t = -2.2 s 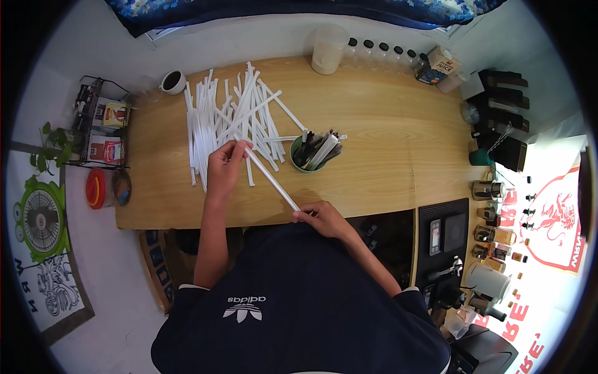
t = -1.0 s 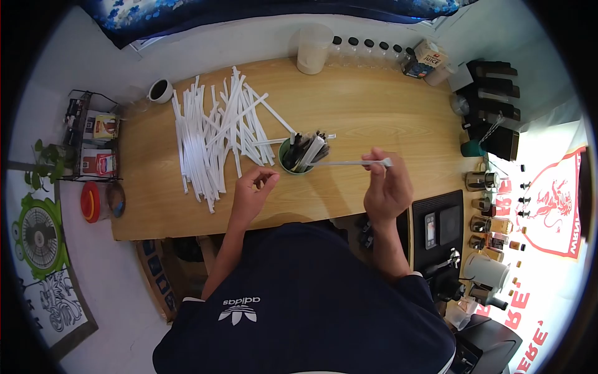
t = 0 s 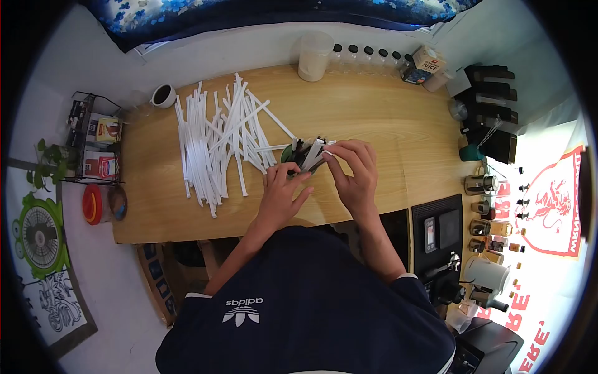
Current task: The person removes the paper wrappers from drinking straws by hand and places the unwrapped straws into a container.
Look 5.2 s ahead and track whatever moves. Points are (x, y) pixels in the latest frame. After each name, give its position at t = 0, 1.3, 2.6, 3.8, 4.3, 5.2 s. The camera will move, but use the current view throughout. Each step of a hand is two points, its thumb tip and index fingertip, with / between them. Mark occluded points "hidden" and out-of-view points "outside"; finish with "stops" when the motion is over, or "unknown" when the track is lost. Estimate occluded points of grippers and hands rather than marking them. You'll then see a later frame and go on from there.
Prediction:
white paper-wrapped straw: (239, 165) (239, 165) (258, 188) (284, 162) (341, 159) (338, 156)
white paper-wrapped straw: hidden hidden hidden (222, 155) (230, 166) (229, 169)
left hand: (309, 189)/(308, 176) (246, 183)/(238, 177) (254, 177)/(257, 180) (238, 163)/(241, 162) (237, 190)/(236, 188) (308, 160)/(302, 148)
right hand: (328, 155)/(330, 148) (300, 205)/(305, 207) (294, 222)/(298, 225) (340, 181)/(337, 177) (378, 166)/(383, 155) (364, 164)/(366, 157)

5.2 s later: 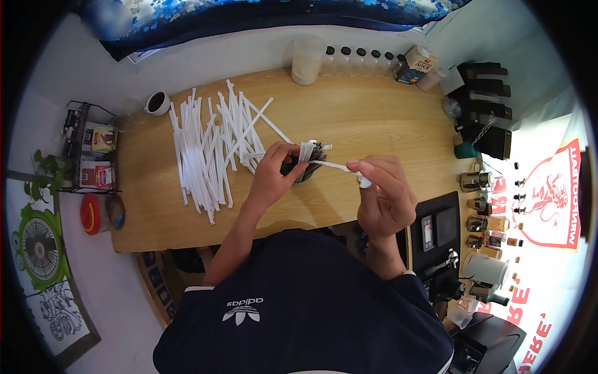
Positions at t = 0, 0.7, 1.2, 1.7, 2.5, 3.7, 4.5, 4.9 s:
white paper-wrapped straw: (335, 166) (311, 161) (315, 158) hidden hidden hidden hidden hidden
white paper-wrapped straw: hidden hidden hidden hidden (239, 131) (250, 175) (251, 184) (258, 183)
left hand: (304, 165)/(298, 153) (304, 170)/(297, 160) (304, 169)/(297, 159) (256, 176)/(249, 174) (243, 158)/(243, 167) (260, 192)/(263, 196) (203, 157)/(216, 160) (203, 163)/(213, 162)
right hand: (360, 169)/(362, 163) (321, 160)/(321, 149) (324, 153)/(327, 141) (342, 182)/(338, 177) (308, 198)/(304, 200) (271, 215)/(272, 216) (295, 209)/(294, 210) (306, 202)/(305, 201)

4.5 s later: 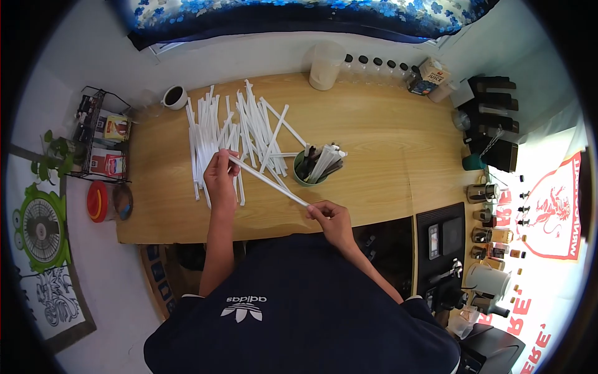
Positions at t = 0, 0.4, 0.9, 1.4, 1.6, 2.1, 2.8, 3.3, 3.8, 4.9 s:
white paper-wrapped straw: (268, 181) (274, 181) (357, 179) (363, 160) (339, 161) (334, 159) hidden hidden hidden hidden
white paper-wrapped straw: (275, 137) (275, 137) (275, 137) (275, 137) (275, 137) (275, 137) (275, 137) (294, 137) (319, 143) (255, 173)
left hand: (222, 151)/(235, 155) (221, 158)/(231, 157) (259, 164)/(263, 165) (286, 166)/(288, 168) (306, 174)/(302, 168) (317, 174)/(312, 165) (266, 167)/(258, 162) (257, 172)/(254, 171) (275, 199)/(276, 193) (263, 178)/(269, 181)
right hand: (309, 209)/(307, 211) (320, 203)/(318, 203) (406, 175)/(405, 166) (386, 156)/(394, 142) (357, 153)/(361, 143) (332, 167)/(347, 143) (337, 198)/(345, 185) (319, 202)/(321, 194) (284, 199)/(284, 192) (288, 207)/(291, 212)

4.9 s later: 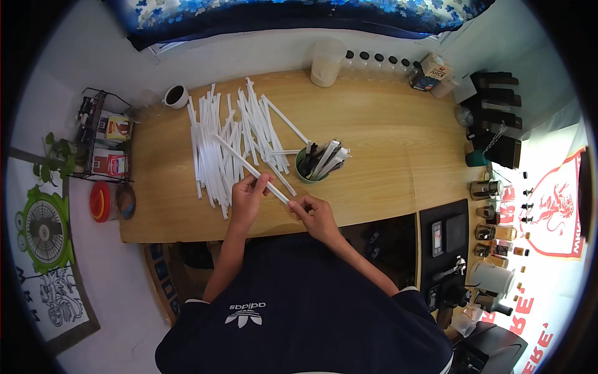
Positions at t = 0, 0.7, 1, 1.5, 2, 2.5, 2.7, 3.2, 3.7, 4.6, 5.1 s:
white paper-wrapped straw: (253, 171) (277, 191) (303, 178) (342, 169) (334, 164) (358, 155) (395, 153) (345, 161) (382, 151) (331, 159) hidden
left hand: (265, 176)/(271, 179) (232, 161)/(241, 159) (248, 168)/(258, 163) (278, 184)/(284, 177) (277, 184)/(278, 177) (280, 182)/(280, 181) (277, 178)/(279, 178) (273, 178)/(274, 177) (276, 177)/(276, 176) (260, 165)/(254, 162) (256, 167)/(250, 162)
right hand: (290, 204)/(293, 209) (317, 212)/(318, 216) (357, 183)/(350, 182) (397, 156)/(392, 149) (374, 151)/(379, 142) (407, 145)/(413, 138) (452, 154)/(462, 147) (365, 151)/(374, 140) (409, 154)/(427, 148) (347, 155)/(350, 148) (299, 229)/(303, 222)

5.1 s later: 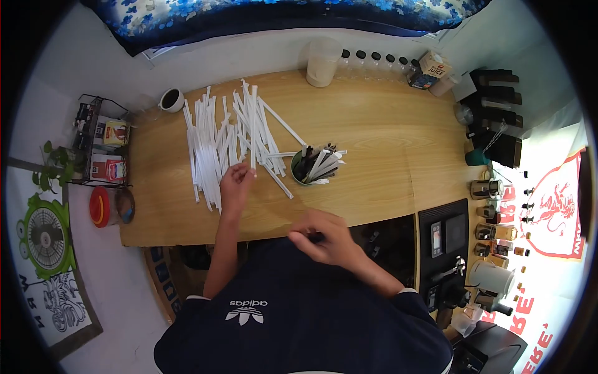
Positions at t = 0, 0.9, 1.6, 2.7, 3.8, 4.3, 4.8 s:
white paper-wrapped straw: (253, 129) (273, 184) (307, 200) (368, 187) (334, 175) (315, 167) hidden
left hand: (252, 170)/(246, 166) (281, 192)/(287, 194) (252, 187)/(260, 184) (298, 202)/(299, 202) (235, 186)/(236, 190) (223, 178)/(215, 179) (215, 176)/(211, 180)
right hand: (293, 236)/(297, 229) (300, 223)/(299, 226) (352, 210)/(347, 210) (423, 177)/(418, 172) (352, 169)/(358, 162) (330, 171)/(337, 155) (346, 219)/(346, 184)

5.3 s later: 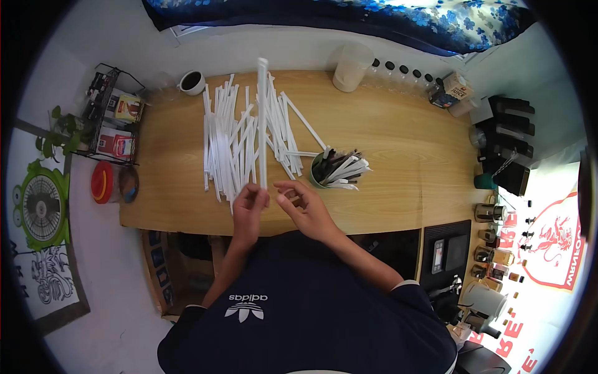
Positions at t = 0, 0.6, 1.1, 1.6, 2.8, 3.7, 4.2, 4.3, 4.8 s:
white paper-wrapped straw: (263, 126) (280, 147) (279, 176) (312, 182) (349, 175) hidden hidden hidden hidden
white paper-wrapped straw: hidden hidden hidden hidden hidden (264, 160) (270, 155) (268, 158) (269, 176)
left hand: (260, 189)/(262, 188) (291, 193)/(295, 191) (263, 145)/(270, 147) (246, 159)/(249, 159) (250, 169)/(248, 171) (269, 177)/(271, 178) (287, 182)/(286, 184) (283, 180)/(281, 182) (263, 163)/(266, 167)
right hand: (278, 199)/(275, 189) (286, 206)/(286, 205) (302, 222)/(303, 219) (367, 202)/(363, 197) (368, 172)/(374, 167) (298, 227)/(301, 217) (294, 204)/(294, 213) (295, 208)/(294, 216) (302, 219)/(302, 227)

